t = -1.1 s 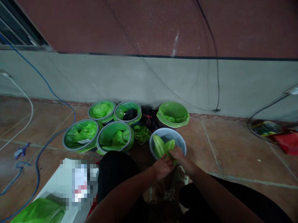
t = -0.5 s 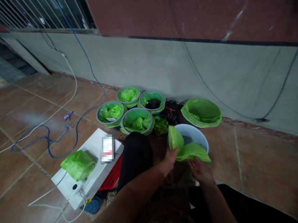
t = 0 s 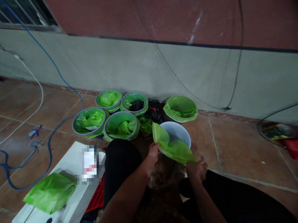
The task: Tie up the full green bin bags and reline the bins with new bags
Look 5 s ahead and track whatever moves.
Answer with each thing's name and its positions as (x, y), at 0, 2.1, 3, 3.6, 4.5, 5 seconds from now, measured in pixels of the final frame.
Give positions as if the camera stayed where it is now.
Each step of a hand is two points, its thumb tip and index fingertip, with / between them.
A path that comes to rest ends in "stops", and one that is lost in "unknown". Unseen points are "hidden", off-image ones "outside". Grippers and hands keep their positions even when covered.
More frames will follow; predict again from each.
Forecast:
green plastic bin bag: (173, 148) (172, 141) (170, 141) stops
left hand: (161, 142)/(160, 142) (163, 122)/(164, 117) (166, 119)/(168, 119) (165, 120)/(169, 122) (163, 125)/(163, 124) (160, 126)/(162, 123)

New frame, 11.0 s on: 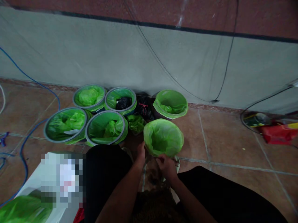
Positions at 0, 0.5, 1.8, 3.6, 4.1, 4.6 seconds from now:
left hand: (145, 142)/(146, 145) (146, 140)/(146, 144) (149, 132)/(146, 124) (158, 128)/(157, 126) (149, 121)/(150, 123) (148, 123)/(149, 123)
right hand: (159, 160)/(158, 159) (155, 149)/(154, 153) (157, 131)/(156, 131) (163, 129)/(161, 131) (166, 120)/(165, 123) (168, 120)/(166, 122)

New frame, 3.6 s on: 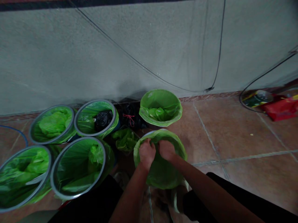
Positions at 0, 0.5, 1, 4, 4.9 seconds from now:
green plastic bin bag: (161, 161) (163, 160) (162, 160) (159, 154) (160, 158)
left hand: (151, 144)/(151, 140) (138, 138)/(141, 139) (138, 141)/(139, 140) unknown
right hand: (158, 143)/(157, 146) (159, 130)/(159, 133) (161, 130)/(160, 132) (186, 159)/(183, 158) (166, 191)/(160, 181)

